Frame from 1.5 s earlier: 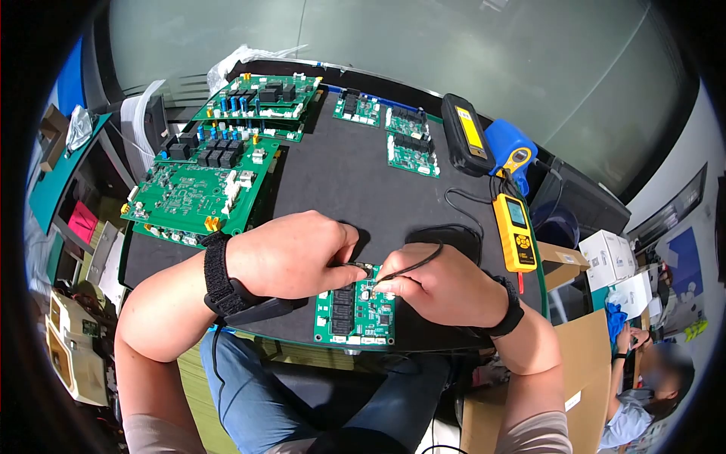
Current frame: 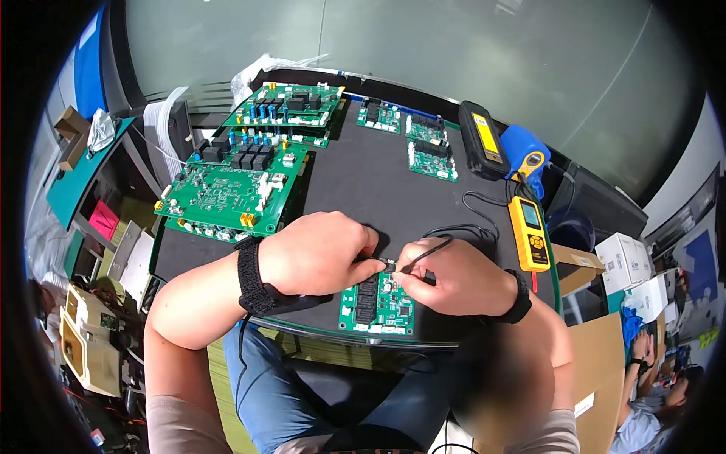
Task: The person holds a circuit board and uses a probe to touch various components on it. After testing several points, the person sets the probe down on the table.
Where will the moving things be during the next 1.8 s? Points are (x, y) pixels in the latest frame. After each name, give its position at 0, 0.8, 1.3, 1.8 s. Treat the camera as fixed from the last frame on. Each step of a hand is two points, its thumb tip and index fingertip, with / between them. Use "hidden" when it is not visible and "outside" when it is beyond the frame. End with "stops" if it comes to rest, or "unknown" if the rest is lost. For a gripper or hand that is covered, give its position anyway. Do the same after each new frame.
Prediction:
small green circuit board: (378, 299) (384, 291) (376, 285) (379, 277)
test probe with black cable: (402, 271) (421, 250) (423, 256) (403, 267)
left hand: (376, 271)/(354, 263) (385, 259)/(370, 229) (369, 284)/(357, 259) (372, 263)/(368, 240)
right hand: (400, 280)/(407, 273) (420, 256)/(426, 257) (422, 263)/(429, 268) (406, 273)/(407, 271)

